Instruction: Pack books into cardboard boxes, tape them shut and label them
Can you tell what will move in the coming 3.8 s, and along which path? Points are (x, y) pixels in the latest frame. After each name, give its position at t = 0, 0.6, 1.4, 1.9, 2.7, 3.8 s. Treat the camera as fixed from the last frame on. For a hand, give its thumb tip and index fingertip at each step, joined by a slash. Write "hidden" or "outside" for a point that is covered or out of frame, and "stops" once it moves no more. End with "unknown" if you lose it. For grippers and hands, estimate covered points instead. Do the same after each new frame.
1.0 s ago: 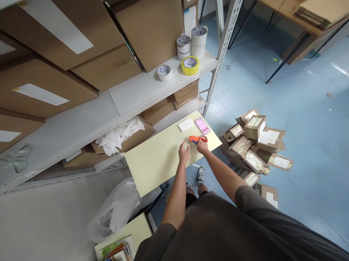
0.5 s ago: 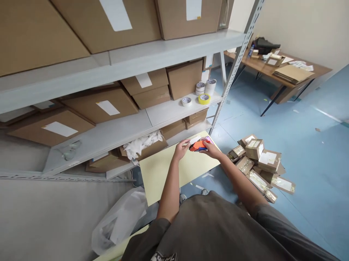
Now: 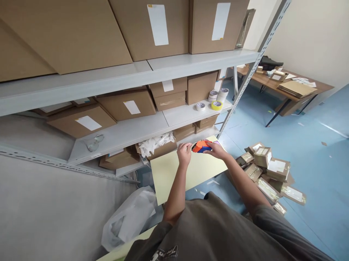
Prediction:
orange and blue tape dispenser: (202, 147) (201, 133) (188, 113) (193, 113) stops
left hand: (191, 144)/(192, 145) (191, 132)/(189, 130) (184, 130)/(178, 122) (182, 138)/(175, 132) (165, 193)/(156, 188) outside
right hand: (203, 152)/(203, 148) (201, 136)/(201, 132) (191, 115)/(189, 111) (192, 128)/(189, 121) (177, 174)/(170, 169) outside

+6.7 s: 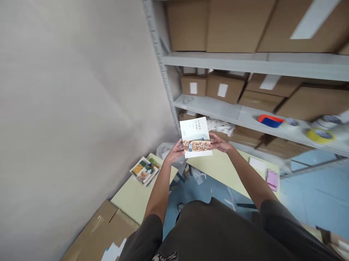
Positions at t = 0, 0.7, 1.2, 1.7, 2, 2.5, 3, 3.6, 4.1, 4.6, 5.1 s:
white book with illustrated cover band: (196, 138) (254, 137) (249, 125) (249, 130) (250, 133) (258, 122) (246, 138) (223, 149) (217, 149) (204, 143) (205, 143)
left hand: (185, 153)/(182, 138) (236, 141)/(237, 130) (248, 138)/(248, 128) (235, 131)/(236, 122) (236, 132)/(235, 123) (258, 140)/(253, 123) (233, 139)/(234, 129) (215, 148)/(212, 144) (211, 149)/(209, 150) (201, 142)/(200, 141) (230, 135)/(229, 131)
right hand: (211, 146)/(206, 134) (267, 151)/(268, 138) (243, 142)/(248, 131) (261, 145)/(262, 136) (262, 148)/(263, 138) (251, 144)/(255, 131) (258, 150)/(258, 143) (234, 154)/(235, 153) (223, 152)/(223, 153) (213, 148)/(214, 147) (250, 146)/(251, 142)

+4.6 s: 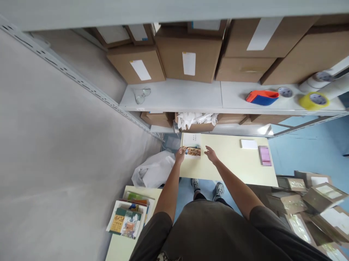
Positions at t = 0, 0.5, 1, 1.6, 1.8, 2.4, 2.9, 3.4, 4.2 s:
orange and blue tape dispenser: (262, 98) (262, 98) (262, 98) (258, 102) (256, 120) (251, 164) (254, 165) (257, 169) (257, 169)
left hand: (187, 149)/(185, 146) (221, 133)/(218, 126) (249, 123)/(245, 113) (233, 127)/(230, 118) (231, 131)/(228, 122) (227, 159)/(225, 152) (228, 165)/(224, 158) (186, 191)/(180, 185) (156, 188)/(155, 179)
right hand: (203, 150)/(204, 146) (247, 141)/(247, 133) (270, 110)/(269, 99) (262, 109)/(258, 104) (259, 128)/(255, 125) (254, 170)/(251, 167) (256, 168)/(255, 162) (212, 170)/(208, 160) (167, 176)/(165, 168)

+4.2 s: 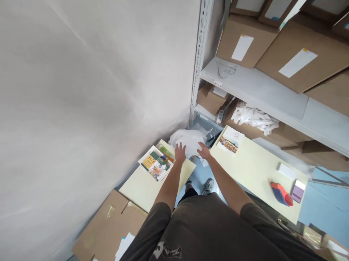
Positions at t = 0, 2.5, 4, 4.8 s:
white foam wrapping sheet: hidden (233, 161) (222, 144) (222, 144)
left hand: (184, 153)/(185, 147) (228, 152)/(228, 148) (182, 147)/(182, 146) (219, 138)/(217, 136)
right hand: (198, 150)/(197, 142) (262, 172)/(258, 175) (186, 140)/(185, 140) (261, 151)/(264, 139)

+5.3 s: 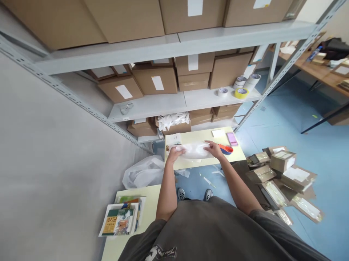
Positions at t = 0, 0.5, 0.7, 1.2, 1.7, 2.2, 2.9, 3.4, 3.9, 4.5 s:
white foam wrapping sheet: (196, 161) (196, 161) (196, 161) (196, 161) (196, 161) (196, 161) (196, 161) (196, 161) (196, 161) (179, 160)
white foam wrapping sheet: (194, 150) (191, 146) (188, 149) (190, 153) (191, 162) (199, 156) (203, 156) (206, 153) (201, 153) (199, 156)
left hand: (187, 151)/(184, 148) (181, 144)/(180, 144) (179, 148)/(178, 147) (175, 151)/(177, 147) (183, 153)/(183, 152) (186, 157)/(185, 152) (187, 148)/(188, 145) (190, 147)/(191, 144) unknown
right hand: (204, 148)/(205, 143) (208, 144)/(200, 146) (199, 144)/(195, 148) (199, 149)/(202, 146) (203, 157)/(203, 156) (219, 154)/(215, 145) (225, 156)/(222, 153) (227, 149)/(226, 147) (214, 156)/(213, 152) (205, 159)/(209, 154)

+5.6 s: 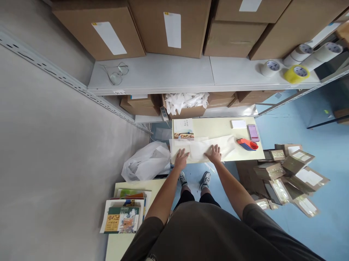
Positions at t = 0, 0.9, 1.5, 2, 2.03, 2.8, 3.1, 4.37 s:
white book with illustrated cover band: (183, 130) (175, 132) (158, 133) (178, 145) (180, 146) (186, 149) stops
white foam wrapping sheet: (187, 149) (187, 157) (187, 157) (187, 157) (187, 157) (193, 151) stops
left hand: (185, 161)/(189, 153) (170, 137)/(170, 136) (151, 140)/(150, 137) (169, 150)/(168, 147) (172, 151)/(170, 148) (173, 158)/(173, 156) (174, 158)/(175, 156) (181, 156)/(176, 150)
right hand: (205, 152)/(212, 145) (183, 135)/(182, 131) (168, 138)/(169, 131) (185, 148)/(187, 146) (187, 150)/(190, 148) (193, 160)/(190, 151) stops

